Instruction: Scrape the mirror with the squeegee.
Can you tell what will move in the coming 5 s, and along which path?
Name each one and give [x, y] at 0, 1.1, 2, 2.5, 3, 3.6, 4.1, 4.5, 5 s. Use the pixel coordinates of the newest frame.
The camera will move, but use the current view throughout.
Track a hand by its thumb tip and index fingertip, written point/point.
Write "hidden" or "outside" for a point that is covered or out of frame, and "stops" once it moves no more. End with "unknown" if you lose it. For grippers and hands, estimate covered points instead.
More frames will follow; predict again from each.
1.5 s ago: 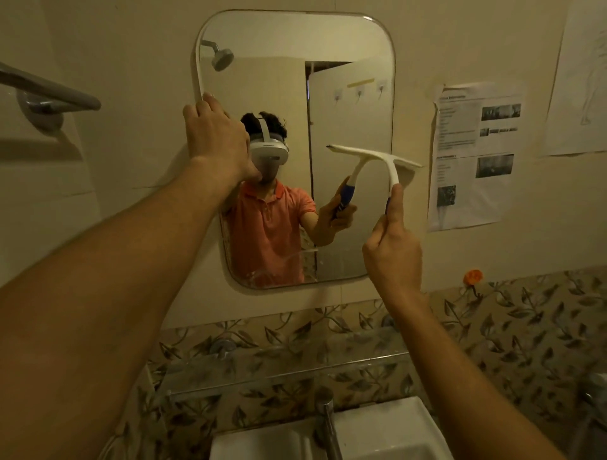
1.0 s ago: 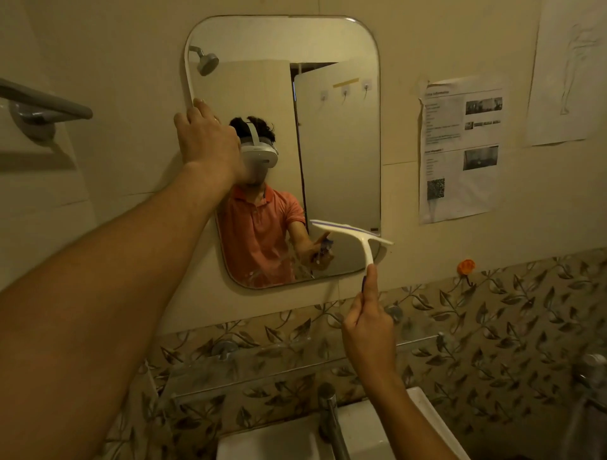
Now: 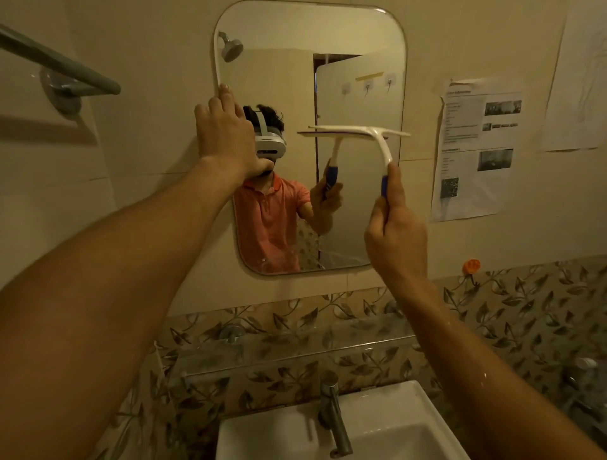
white squeegee with blue grip: [386, 155] [327, 266] [268, 265] [286, 271] [325, 274] [356, 274] [387, 273] [437, 256] [442, 166]
left hand: [273, 160]/[229, 106] [263, 152]/[230, 118] [264, 146]/[229, 111] [264, 145]/[228, 107] [266, 146]/[228, 109] [265, 146]/[229, 110] [261, 148]/[232, 110] [290, 153]/[273, 116] [315, 168]/[293, 105]
right hand: [381, 200]/[402, 160] [324, 320]/[339, 281] [305, 300]/[283, 261] [332, 305]/[305, 269] [361, 304]/[348, 274] [411, 331]/[375, 278] [419, 324]/[413, 276] [452, 310]/[455, 269] [441, 200]/[456, 165]

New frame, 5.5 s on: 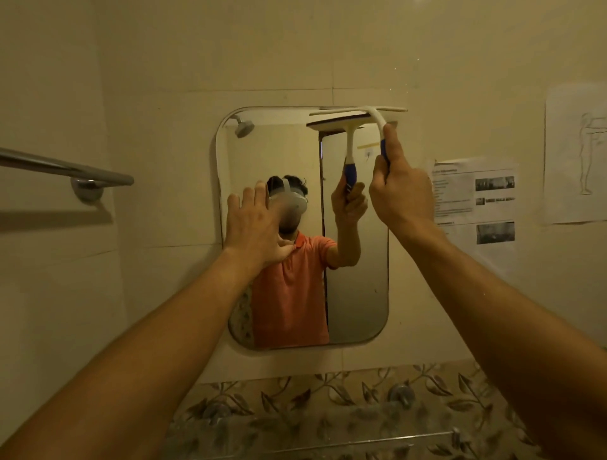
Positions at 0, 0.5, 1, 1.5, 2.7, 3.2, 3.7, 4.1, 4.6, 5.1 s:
white squeegee with blue grip: [381, 127] [377, 139] [376, 180] [375, 239] [357, 366] [378, 273] [313, 121] [313, 121] [316, 162] [321, 212]
left hand: [295, 244]/[279, 193] [293, 246]/[282, 191] [290, 247]/[279, 192] [289, 251]/[280, 193] [288, 253]/[280, 195] [286, 249]/[279, 195] [271, 253]/[276, 195] [272, 253]/[276, 197] [275, 252]/[277, 197] [272, 253]/[249, 224]
right hand: [382, 158]/[397, 119] [375, 174]/[391, 134] [372, 212]/[390, 175] [372, 278]/[390, 241] [347, 416]/[366, 379] [367, 319]/[385, 279] [309, 153]/[325, 110] [310, 165]/[325, 117] [309, 205]/[329, 163] [314, 254]/[335, 216]

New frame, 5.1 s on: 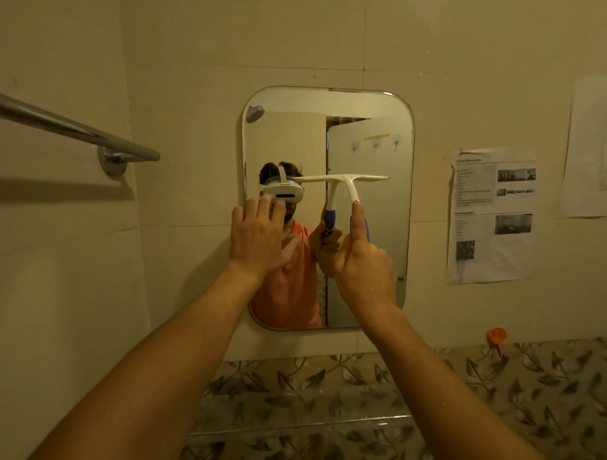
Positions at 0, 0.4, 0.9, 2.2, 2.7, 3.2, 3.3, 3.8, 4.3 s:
white squeegee with blue grip: [354, 195] [354, 263] [356, 314] [350, 112] [316, 115] [291, 125] [288, 131] [288, 190] [292, 258]
left hand: [297, 236]/[274, 206] [291, 212]/[286, 189] [302, 253]/[287, 213] [281, 258]/[282, 220] [292, 245]/[283, 226] [267, 255]/[265, 239] [279, 267]/[272, 248] [224, 210]/[224, 186] [265, 182]/[254, 162]
right hand: [345, 237]/[368, 199] [349, 311]/[367, 271] [354, 368]/[372, 327] [334, 131]/[366, 108] [289, 147]/[328, 117] [268, 167]/[301, 125] [270, 175]/[299, 130] [270, 234]/[300, 193] [287, 316]/[305, 270]

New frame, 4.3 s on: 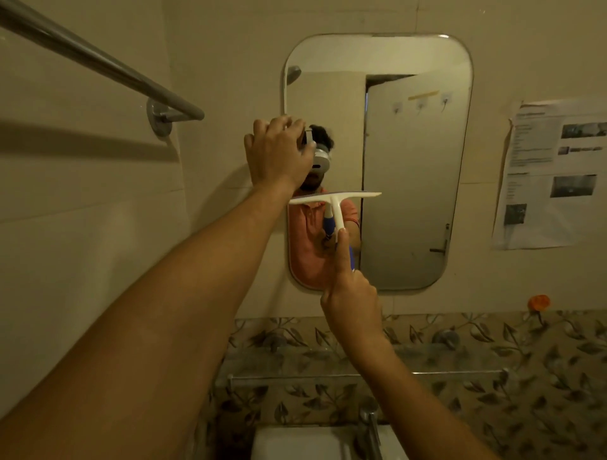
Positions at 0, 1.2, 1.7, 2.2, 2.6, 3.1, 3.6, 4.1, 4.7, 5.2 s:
white squeegee with blue grip: [339, 218] [359, 321] [402, 165] [383, 67] [345, 64] [336, 71] [373, 69] [433, 74] [463, 115] [464, 161]
left hand: [310, 141]/[297, 120] [326, 186]/[315, 138] [327, 188]/[313, 141] [374, 197]/[349, 153] [381, 209]/[361, 165] [382, 209]/[360, 166] [382, 207]/[361, 164] [384, 207]/[362, 164] [385, 206]/[364, 163] [365, 196]/[359, 165]
right hand: [333, 275]/[352, 230] [363, 380]/[375, 332] [416, 202]/[422, 182] [410, 99]/[416, 53] [378, 87]/[375, 46] [372, 88]/[364, 49] [409, 85]/[401, 44] [476, 99]/[470, 60] [481, 154]/[494, 120] [468, 203]/[484, 175]

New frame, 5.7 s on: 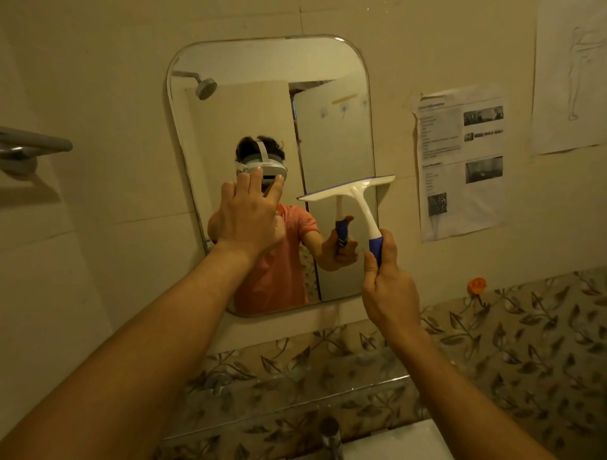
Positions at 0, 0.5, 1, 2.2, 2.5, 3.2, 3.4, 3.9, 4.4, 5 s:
white squeegee with blue grip: [368, 214] [362, 273] [359, 304] [320, 117] [301, 111] [299, 171] [298, 193] [306, 248] [310, 289] [311, 328]
left hand: [268, 220]/[264, 189] [278, 221]/[271, 179] [278, 220]/[272, 178] [212, 119]/[211, 79] [222, 126]/[219, 84] [220, 131]/[218, 94] [224, 136]/[219, 92] [240, 136]/[221, 93] [246, 139]/[221, 89] [244, 139]/[220, 97]
right hand: [367, 257]/[384, 230] [359, 315]/[378, 290] [352, 348]/[375, 324] [317, 154]/[344, 120] [297, 150]/[320, 108] [295, 215]/[317, 175] [293, 237]/[316, 198] [303, 297]/[326, 258] [306, 341]/[327, 301] [309, 381]/[328, 343]

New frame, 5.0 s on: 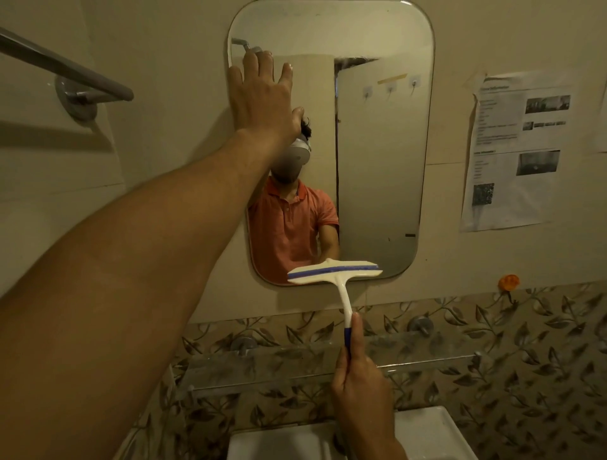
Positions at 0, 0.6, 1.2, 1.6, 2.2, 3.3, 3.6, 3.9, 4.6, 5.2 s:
white squeegee with blue grip: [346, 303] [360, 205] [301, 47] [289, 59] [281, 134] [297, 262] [303, 294] [309, 311] [377, 288] [321, 82]
left hand: [298, 107]/[279, 60] [223, 96]/[224, 69] [212, 91]/[207, 39] [209, 76]/[217, 28] [248, 84]/[256, 57] [287, 135]/[262, 81] [287, 135]/[261, 81] [286, 136]/[261, 80] [294, 130]/[269, 82] [244, 156]/[237, 171]
right hand: [340, 352]/[365, 318] [349, 253]/[375, 208] [289, 103]/[316, 41] [283, 116]/[306, 55] [271, 185]/[297, 137] [295, 318]/[315, 278] [298, 349]/[320, 310] [304, 369]/[327, 329] [366, 351]/[387, 303] [314, 132]/[340, 81]

